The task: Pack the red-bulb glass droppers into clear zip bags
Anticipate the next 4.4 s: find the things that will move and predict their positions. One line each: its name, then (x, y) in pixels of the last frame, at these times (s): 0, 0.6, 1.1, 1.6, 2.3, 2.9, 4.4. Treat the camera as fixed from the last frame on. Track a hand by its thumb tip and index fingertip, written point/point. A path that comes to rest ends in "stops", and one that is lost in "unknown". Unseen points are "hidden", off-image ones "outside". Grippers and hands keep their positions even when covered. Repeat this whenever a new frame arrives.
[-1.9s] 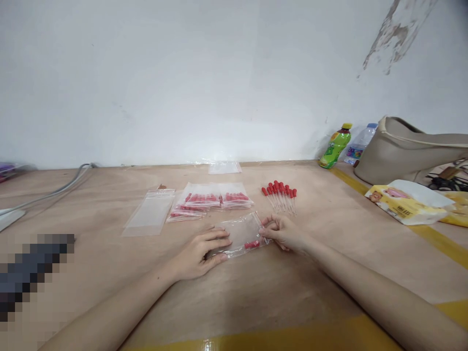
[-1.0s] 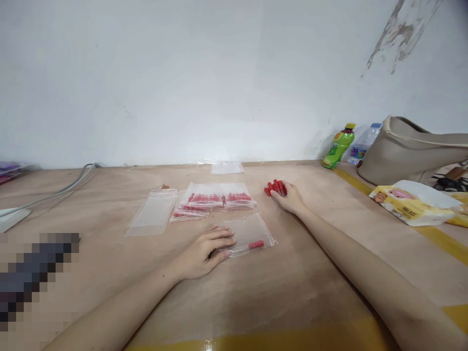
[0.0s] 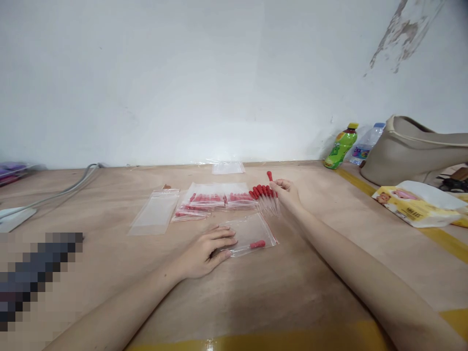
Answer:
red-bulb glass dropper: hidden (272, 217) (253, 242) (248, 247) stops
red-bulb glass dropper: hidden hidden hidden hidden (266, 192) (271, 221) (247, 240)

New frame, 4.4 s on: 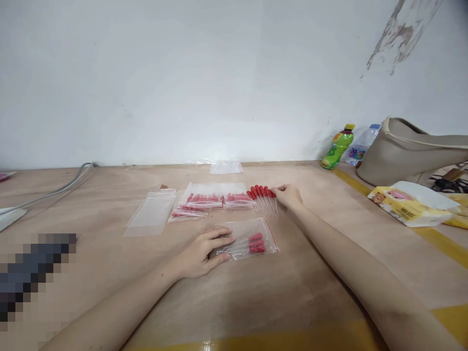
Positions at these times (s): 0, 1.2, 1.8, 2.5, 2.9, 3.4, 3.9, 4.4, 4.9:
red-bulb glass dropper: (276, 200) (250, 234) (244, 235) (244, 235) (244, 235) (244, 235) (244, 235) (244, 235) hidden
red-bulb glass dropper: hidden hidden hidden (283, 208) (266, 215) (259, 217) (278, 213) (278, 212) (256, 224)
left hand: (227, 256)/(237, 239) (228, 255)/(236, 232) (227, 256)/(237, 237) (228, 256)/(237, 237) (228, 254)/(236, 230) stops
right hand: (272, 188)/(275, 192) (264, 229)/(266, 228) (275, 204)/(275, 203) (287, 188)/(291, 186) (276, 208)/(281, 207) (274, 212)/(275, 211) (291, 200)/(295, 202) (291, 199)/(294, 201) (269, 217)/(271, 216)

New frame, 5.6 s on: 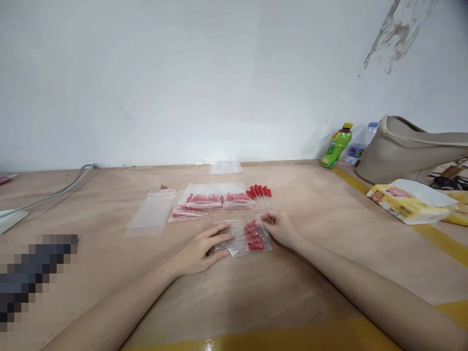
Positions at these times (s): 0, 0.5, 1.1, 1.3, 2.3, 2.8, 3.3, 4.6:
clear zip bag: (242, 237) (242, 238) (238, 235) (225, 242) (164, 206) (154, 207) stops
clear zip bag: hidden hidden hidden hidden hidden (135, 188) hidden (238, 241)
left hand: (226, 252)/(236, 235) (225, 252)/(236, 234) (228, 231)/(231, 223) (226, 232)/(221, 232) (150, 206)/(142, 206) (128, 189)/(119, 184) unknown
right hand: (256, 222)/(259, 224) (257, 224)/(260, 226) (251, 232)/(243, 228) (247, 240)/(246, 243) (261, 226)/(264, 229) (261, 227)/(263, 229) (260, 228)/(262, 229) (271, 190)/(272, 189)

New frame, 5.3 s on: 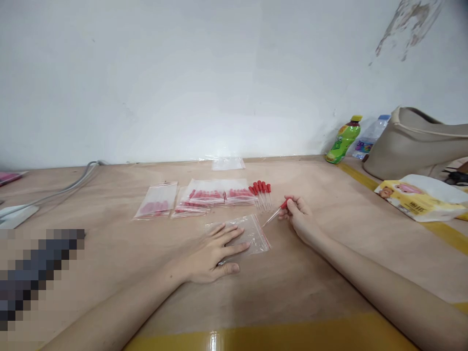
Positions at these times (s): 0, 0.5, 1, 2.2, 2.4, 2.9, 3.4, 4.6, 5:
red-bulb glass dropper: (276, 213) (256, 230) (251, 238) (245, 248) stops
red-bulb glass dropper: hidden hidden hidden hidden (269, 195) (270, 195) (274, 215) (247, 243) (243, 241)
right hand: (288, 199)/(287, 198) (271, 229)/(270, 223) (268, 239)/(267, 234) (273, 201)/(275, 202) (268, 187)/(271, 186) (267, 177)/(268, 183) (285, 198)/(287, 205) (263, 241)/(264, 239) (261, 237)/(265, 243)

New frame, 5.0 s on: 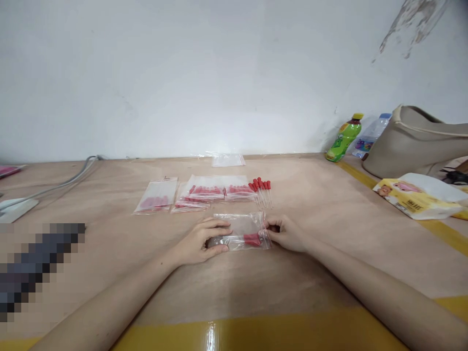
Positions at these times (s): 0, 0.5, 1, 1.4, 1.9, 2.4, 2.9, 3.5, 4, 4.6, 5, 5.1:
red-bulb glass dropper: hidden (271, 192) (280, 196) (266, 216) (244, 231) (241, 232) (241, 232) (241, 232) (241, 232) hidden hidden hidden
red-bulb glass dropper: hidden hidden (268, 194) (268, 194) (268, 194) (268, 194) (275, 195) (284, 209) (257, 221) (243, 229) stops
left hand: (227, 249)/(235, 232) (227, 249)/(235, 232) (226, 249)/(234, 232) (227, 249)/(235, 228) (227, 249)/(235, 226) (227, 248)/(235, 228) (227, 249)/(235, 229) (227, 249)/(235, 229) (226, 248)/(233, 219) (227, 248)/(233, 220) (227, 248)/(234, 227) (226, 249)/(234, 227)
right hand: (260, 232)/(264, 238) (269, 184)/(271, 184) (280, 180)/(282, 181) (279, 207)/(282, 206) (259, 227)/(262, 228) (274, 196)/(275, 197) (274, 184)/(276, 187) (295, 191)/(299, 191) (268, 220)/(270, 218) (260, 223)/(263, 229) (267, 192)/(269, 191) (261, 181)/(264, 178)

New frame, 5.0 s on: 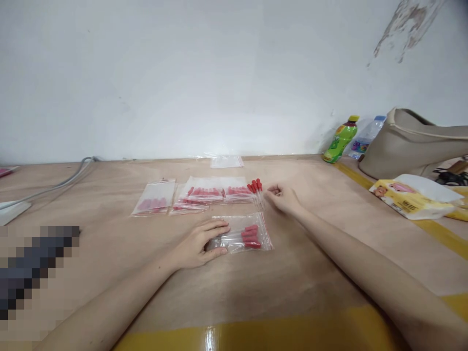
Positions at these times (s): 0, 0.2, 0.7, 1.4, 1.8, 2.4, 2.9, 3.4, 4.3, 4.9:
clear zip bag: (241, 233) (242, 233) (242, 234) (242, 233) (242, 233) (240, 233) (241, 233) (241, 224) (162, 216) (160, 197)
red-bulb glass dropper: hidden (261, 191) (270, 190) (259, 215) (245, 226) hidden hidden hidden hidden hidden
left hand: (226, 250)/(233, 229) (226, 251)/(233, 229) (226, 251)/(233, 229) (225, 251)/(233, 224) (226, 250)/(233, 223) (225, 250)/(232, 224) (225, 250)/(233, 226) (224, 238)/(225, 217) (161, 209)/(155, 201) (161, 190)/(155, 184)
right hand: (266, 193)/(268, 192) (260, 182)/(263, 180) (274, 173)/(273, 178) (274, 206)/(277, 206) (261, 222)/(260, 221) (255, 218)/(253, 223) (254, 224)/(256, 225) (257, 219)/(252, 216) (263, 218)/(266, 223) (260, 222)/(264, 226)

